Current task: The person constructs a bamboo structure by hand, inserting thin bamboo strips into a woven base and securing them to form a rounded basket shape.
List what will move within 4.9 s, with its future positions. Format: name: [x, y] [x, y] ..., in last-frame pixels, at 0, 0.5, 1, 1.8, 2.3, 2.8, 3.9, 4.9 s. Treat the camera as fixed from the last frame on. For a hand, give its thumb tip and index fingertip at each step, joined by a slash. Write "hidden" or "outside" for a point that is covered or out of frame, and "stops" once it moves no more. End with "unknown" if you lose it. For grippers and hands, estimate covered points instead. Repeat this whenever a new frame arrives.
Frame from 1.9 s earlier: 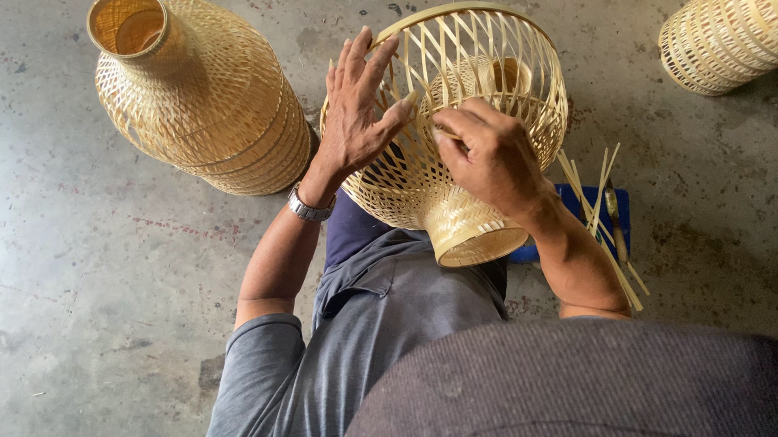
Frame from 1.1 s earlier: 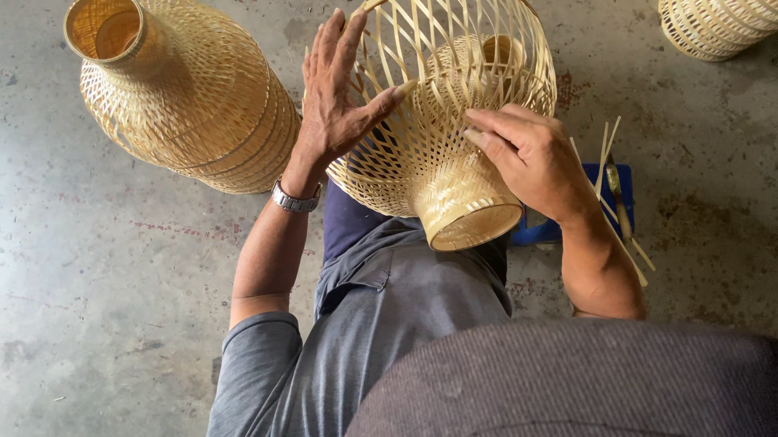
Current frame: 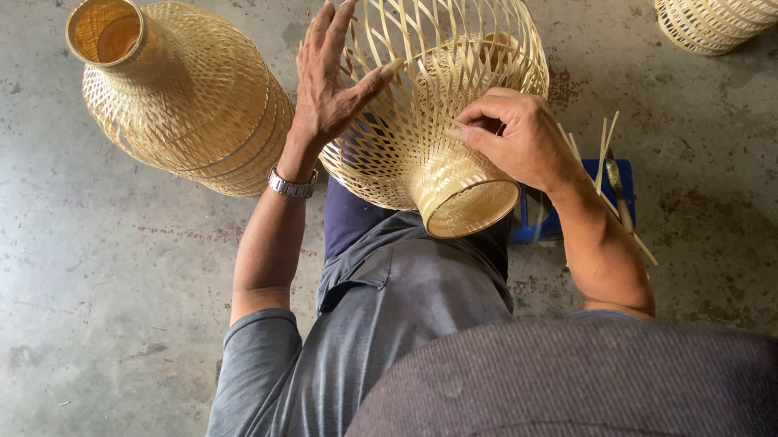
thin bamboo strip: [462, 126] [457, 128] [455, 131] [452, 131] [454, 132] [460, 140] [450, 136] [444, 138]
left hand: [389, 76]/[347, 5] [391, 80]/[349, 8] [398, 93]/[349, 9] [395, 92]/[347, 6] [393, 91]/[346, 5] [405, 124]/[363, 24] stops
right hand: [460, 133]/[463, 125] [459, 133]/[458, 130] [457, 136]/[465, 140] [455, 133]/[463, 136] [453, 129]/[463, 135] [460, 140]/[471, 140] [451, 137]/[460, 142] [447, 142]/[426, 123]

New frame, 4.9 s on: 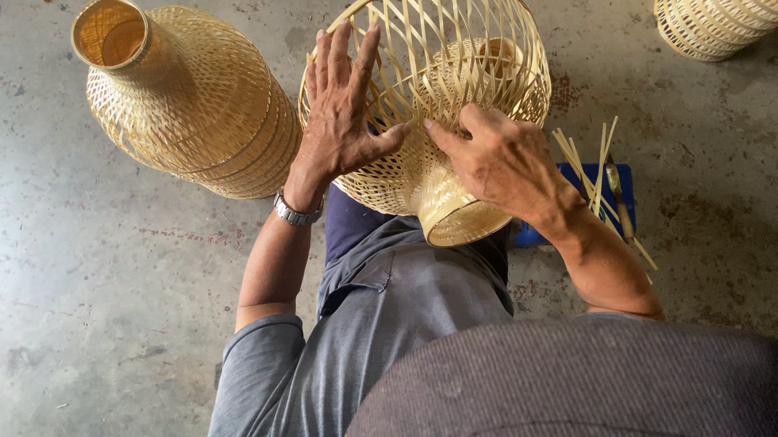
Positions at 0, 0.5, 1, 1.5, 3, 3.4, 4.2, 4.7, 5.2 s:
thin bamboo strip: [447, 141] [446, 141] [442, 147] [436, 153] [437, 156] [439, 155] [447, 159] [442, 154] [445, 166]
left hand: [405, 130]/[371, 30] [406, 131]/[373, 31] [407, 151]/[396, 126] [400, 162]/[395, 136] [411, 145]/[401, 141] [410, 146]/[398, 141] [410, 147]/[394, 140] [408, 149]/[393, 141] [369, 138]/[334, 106]
right hand: [450, 144]/[430, 126] [452, 145]/[434, 127] [445, 154]/[426, 131] [428, 166]/[421, 140] [442, 163]/[418, 143] [442, 164]/[442, 145] [447, 161]/[458, 164] [439, 155]/[453, 154] [441, 166]/[457, 160]

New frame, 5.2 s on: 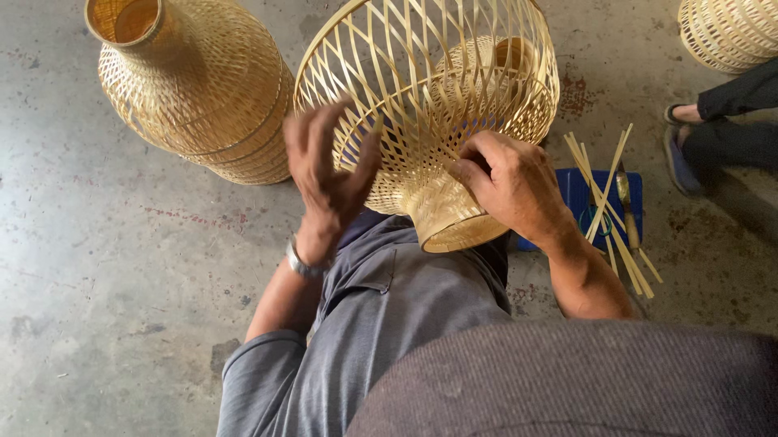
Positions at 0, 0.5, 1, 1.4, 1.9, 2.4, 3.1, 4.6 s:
left hand: [380, 130]/[346, 95] [402, 108]/[353, 25] [410, 127]/[360, 28] [405, 116]/[361, 27] [400, 126]/[362, 34] [397, 121]/[363, 33] [398, 124]/[367, 33] [411, 122]/[373, 36]
right hand: [450, 164]/[467, 158] [453, 160]/[469, 156] [458, 161]/[468, 161] [449, 158]/[461, 156] [455, 162]/[463, 158] [455, 159]/[462, 153] [454, 159]/[463, 152] [466, 171]/[485, 169]

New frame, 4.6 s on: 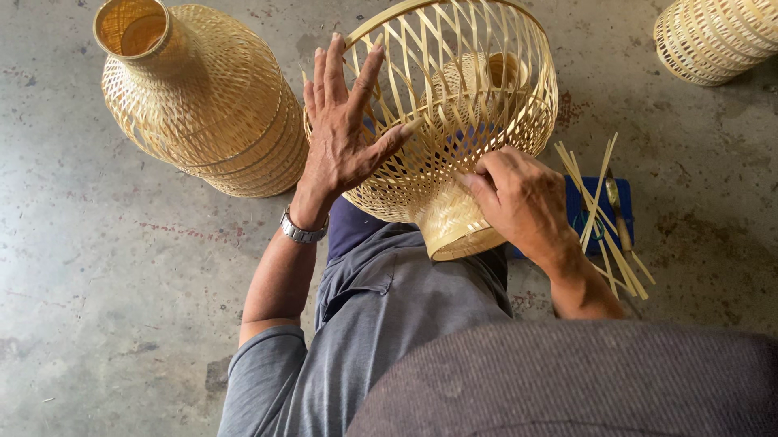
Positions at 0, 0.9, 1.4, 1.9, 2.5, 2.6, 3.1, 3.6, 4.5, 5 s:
open-weave bamboo basket with narrow neck: [434, 120] [436, 119] [436, 119] [435, 120] [433, 120] [434, 121] [434, 121] [437, 118] [443, 104] [445, 105]
thin bamboo strip: [467, 174] [470, 172] [467, 171] [465, 169] [464, 167] [464, 168] [460, 166] [467, 170] [487, 160] [487, 163]
left hand: [412, 131]/[377, 52] [412, 125]/[368, 48] [407, 116]/[366, 46] [404, 112]/[367, 47] [402, 111]/[367, 49] [402, 112]/[369, 49] [410, 113]/[370, 48] [417, 110]/[375, 43] [432, 103]/[381, 27] [429, 95]/[380, 22]
right hand: [465, 177]/[484, 175] [464, 174]/[485, 179] [465, 174]/[478, 175] [458, 172]/[475, 173] [438, 145]/[439, 137] [436, 144]/[438, 135] [431, 143]/[435, 133] [452, 156]/[459, 147] [456, 133]/[460, 130] [470, 159]/[486, 153]

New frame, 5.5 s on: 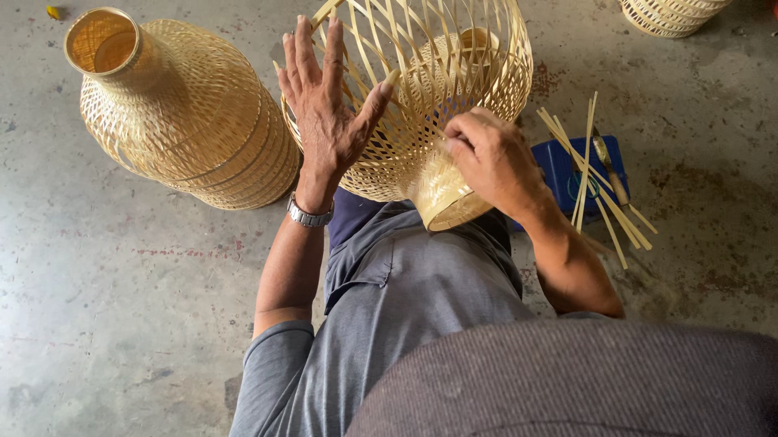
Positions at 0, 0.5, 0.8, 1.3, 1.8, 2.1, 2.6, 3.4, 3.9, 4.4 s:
open-weave bamboo basket with narrow neck: [411, 95] [409, 94] [409, 95] [412, 96] [410, 97] [413, 98] [423, 106] stops
left hand: [391, 86]/[333, 21] [386, 85]/[331, 22] [385, 83]/[329, 21] [385, 83]/[334, 22] [367, 75]/[334, 24] [352, 76]/[329, 25] [354, 75]/[319, 30] [341, 68]/[325, 33] [345, 68]/[319, 27] [346, 67]/[326, 31]
right hand: [444, 141]/[453, 139] [427, 134]/[432, 131] [449, 146]/[468, 141] [451, 145]/[466, 146] [443, 144]/[462, 147] [453, 147]/[471, 150] [438, 127]/[443, 120] [393, 98]/[399, 97] [391, 104]/[389, 94] [376, 100]/[388, 98]

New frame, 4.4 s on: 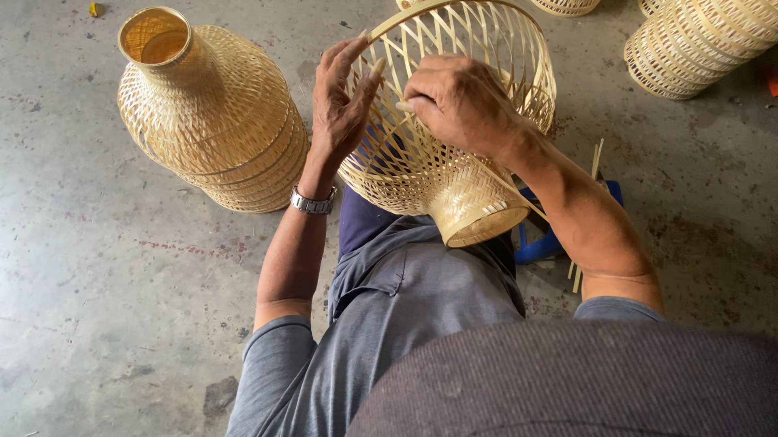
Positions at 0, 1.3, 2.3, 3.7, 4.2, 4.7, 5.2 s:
thin bamboo strip: [478, 163] [484, 166] [485, 168] [492, 174] [492, 179] stops
left hand: [381, 72]/[367, 39] [382, 70]/[367, 35] [385, 45]/[394, 46] [389, 55]/[409, 45] [392, 57]/[406, 51] stops
right hand: [404, 102]/[415, 101] [413, 115]/[405, 93] [408, 132]/[425, 94] [436, 110]/[442, 102] [481, 176]/[495, 173] [487, 173]/[498, 172] [463, 151]/[467, 143]

